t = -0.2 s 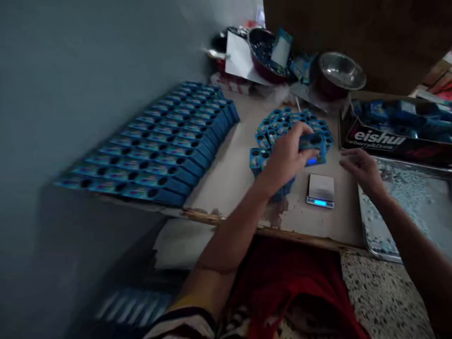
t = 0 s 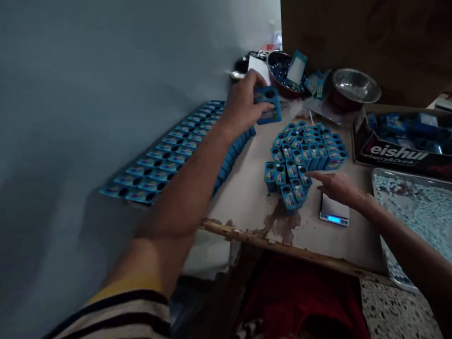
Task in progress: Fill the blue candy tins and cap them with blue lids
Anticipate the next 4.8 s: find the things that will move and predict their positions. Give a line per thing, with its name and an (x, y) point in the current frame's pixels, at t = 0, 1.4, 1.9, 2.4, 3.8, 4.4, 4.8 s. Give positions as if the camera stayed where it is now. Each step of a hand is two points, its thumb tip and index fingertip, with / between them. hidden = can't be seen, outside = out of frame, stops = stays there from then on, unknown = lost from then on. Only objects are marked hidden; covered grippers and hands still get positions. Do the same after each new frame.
blue candy tin: (304, 176) (338, 193) (338, 195) (338, 195) (398, 213) (391, 209) (337, 193)
handful of pale candies: hidden hidden hidden hidden outside (441, 223) (407, 219)
right hand: (323, 186)/(308, 175) (344, 196)/(346, 198) (404, 237)/(403, 218) (393, 227)/(393, 227) outside/(442, 198) outside (405, 204)/(410, 206)

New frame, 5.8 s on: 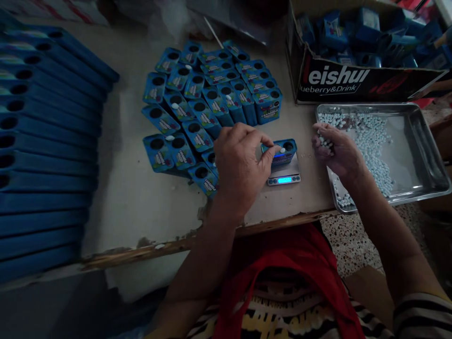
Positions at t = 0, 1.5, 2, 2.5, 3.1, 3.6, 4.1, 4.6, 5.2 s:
blue candy tin: (282, 152) outside (32, 24) hidden hidden hidden hidden hidden hidden
blue candy tin: (204, 179) (204, 179) (204, 179) (204, 179) (208, 197) (289, 152) (285, 154) stops
handful of pale candies: (325, 142) hidden hidden hidden (355, 151) (356, 152) (338, 137) (321, 119) (305, 131)
left hand: (279, 145)/(270, 148) outside outside (137, 100)/(109, 92) (204, 202)/(199, 199) (283, 159)/(293, 155) (270, 159)/(266, 129) (244, 163)/(242, 147) (247, 164)/(251, 152)

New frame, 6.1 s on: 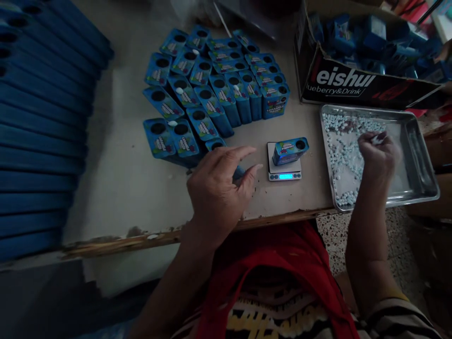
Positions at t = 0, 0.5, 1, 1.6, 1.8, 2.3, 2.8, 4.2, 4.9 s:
blue candy tin: (290, 151) (290, 151) (290, 151) (290, 151) (290, 151) (290, 151) (289, 151) (292, 150) (72, 213)
blue candy tin: (215, 146) (215, 146) (215, 146) (215, 146) (215, 146) (215, 146) (215, 146) (215, 146) (225, 159)
left hand: (255, 164)/(259, 149) (271, 165)/(275, 146) (271, 165)/(271, 140) (266, 166)/(268, 140) (272, 164)/(275, 138) (271, 163)/(273, 136) (283, 162)/(281, 134) (285, 160)/(283, 132) (89, 208)/(78, 183)

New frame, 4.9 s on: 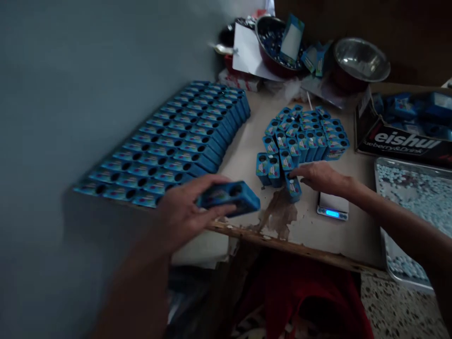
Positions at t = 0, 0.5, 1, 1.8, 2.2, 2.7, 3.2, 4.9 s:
blue candy tin: (230, 199) (241, 59) (189, 204) (188, 209) stops
blue candy tin: (293, 186) (327, 180) (335, 185) (345, 192) (344, 191) (344, 191) (344, 191) (403, 179)
left hand: (233, 199)/(232, 184) (248, 63)/(238, 43) (170, 201)/(190, 193) (245, 207)/(258, 199) (280, 204)/(286, 201) (279, 215)/(283, 213) (317, 204)/(318, 193) (397, 184)/(406, 194)
right hand: (304, 179)/(292, 179) (334, 187)/(333, 189) unknown

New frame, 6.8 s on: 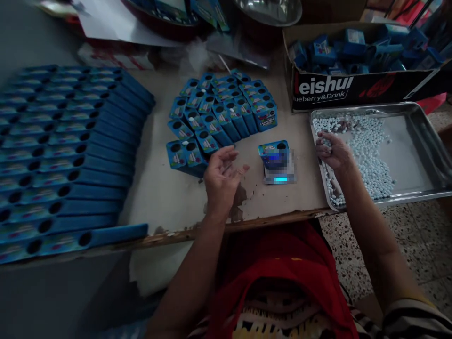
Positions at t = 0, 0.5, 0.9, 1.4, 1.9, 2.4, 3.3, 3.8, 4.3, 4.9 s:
blue candy tin: (274, 153) (274, 153) (274, 153) (274, 153) (274, 153) (274, 153) (279, 150) (280, 148) (63, 102) (14, 61)
blue candy tin: (208, 142) (208, 142) (208, 142) (208, 142) (208, 142) (208, 142) (208, 142) (208, 142) (208, 142) (215, 149)
handful of pale candies: (325, 145) (308, 144) (303, 141) (294, 142) (291, 142) (310, 135) (302, 146) (310, 134) hidden hidden
left hand: (249, 164)/(235, 148) (247, 166)/(237, 153) (243, 167)/(234, 154) (250, 168)/(243, 155) (252, 170)/(246, 156) (252, 169)/(244, 156) (282, 144)/(281, 143) (283, 158)/(284, 140) (61, 99)/(34, 74) outside/(7, 29)
right hand: (320, 134)/(322, 134) (295, 130)/(300, 131) (290, 130)/(295, 132) (278, 127)/(283, 135) (269, 120)/(277, 136) (297, 112)/(300, 122) (285, 126)/(283, 134) (294, 118)/(293, 119) (226, 131)/(227, 133) (233, 139)/(232, 149)

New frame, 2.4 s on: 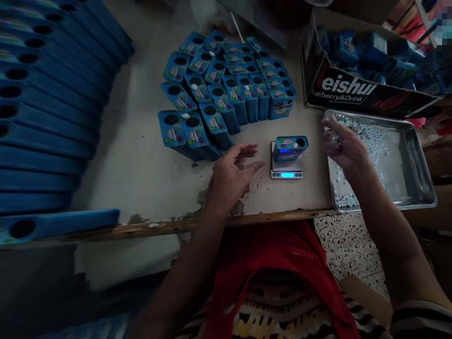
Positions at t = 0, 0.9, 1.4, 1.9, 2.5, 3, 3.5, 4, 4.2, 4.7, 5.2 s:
blue candy tin: (291, 147) (295, 146) (296, 144) (5, 15) outside (67, 199) (70, 197) (71, 192) stops
blue candy tin: (215, 123) (215, 123) (215, 123) (215, 123) (226, 132) (293, 142) (293, 151) stops
handful of pale candies: (332, 137) (327, 148) (335, 137) hidden hidden hidden hidden hidden hidden hidden hidden
handful of pale candies: hidden hidden hidden hidden hidden hidden hidden (351, 156) (355, 154) (331, 124) (317, 126)
left hand: (264, 161)/(257, 145) (298, 140)/(298, 139) (296, 155)/(301, 137) (3, 9)/outside outside (37, 207)/(85, 185) (97, 200)/(83, 169) (245, 176)/(245, 164) (284, 160)/(275, 131) (277, 157)/(269, 129) (280, 157)/(275, 135)
right hand: (326, 111)/(324, 122) (317, 125)/(307, 132) (325, 118)/(320, 118) (246, 115)/(242, 117) (250, 125)/(244, 135) (301, 145)/(300, 143) (303, 152)/(302, 151) (357, 133)/(359, 147) (355, 139)/(348, 150) (324, 94)/(311, 117) (327, 93)/(311, 117)

